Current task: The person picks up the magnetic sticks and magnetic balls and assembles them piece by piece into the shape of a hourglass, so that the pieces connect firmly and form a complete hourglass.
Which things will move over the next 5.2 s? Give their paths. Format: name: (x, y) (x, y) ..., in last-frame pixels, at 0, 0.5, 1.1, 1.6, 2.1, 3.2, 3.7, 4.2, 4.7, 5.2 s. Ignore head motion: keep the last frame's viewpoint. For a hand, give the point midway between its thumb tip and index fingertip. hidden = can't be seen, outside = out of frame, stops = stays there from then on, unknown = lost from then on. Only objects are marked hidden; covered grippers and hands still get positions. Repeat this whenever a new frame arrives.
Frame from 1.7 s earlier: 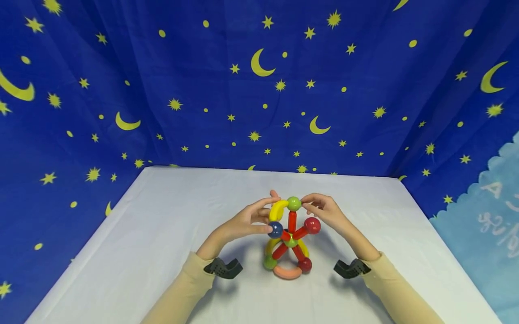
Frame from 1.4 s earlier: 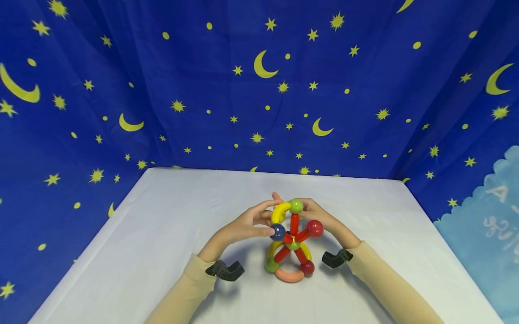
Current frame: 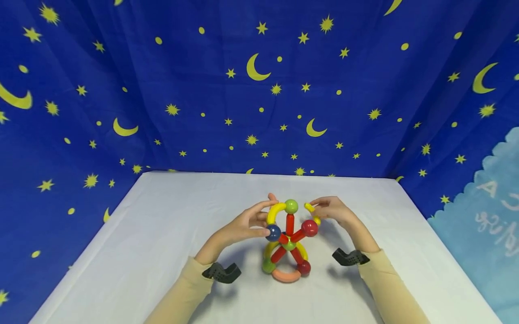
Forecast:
yellow curved magnetic stick: (313, 212) (312, 201) (309, 206) stops
pink curved magnetic stick: (272, 198) (272, 198) (272, 198) (272, 198) (272, 198) (272, 198) (277, 201) (302, 214) (330, 227) (330, 251)
right hand: (309, 209) (308, 197) (303, 202) (301, 206) (300, 205) (269, 199) (274, 201) (300, 203) (324, 217) (326, 237)

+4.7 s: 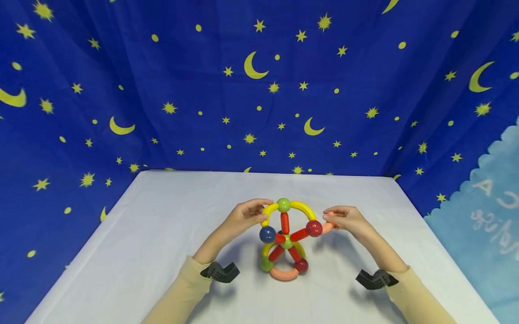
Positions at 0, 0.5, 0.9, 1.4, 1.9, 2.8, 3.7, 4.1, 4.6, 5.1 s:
pink curved magnetic stick: (328, 226) (328, 250) (312, 251) (298, 246) (295, 243) (295, 243) (294, 244) (294, 244) (293, 245) (290, 234)
right hand: (322, 216) (323, 235) (313, 233) (305, 232) (300, 230) (306, 225) (304, 220) (304, 221) (303, 223) (302, 216)

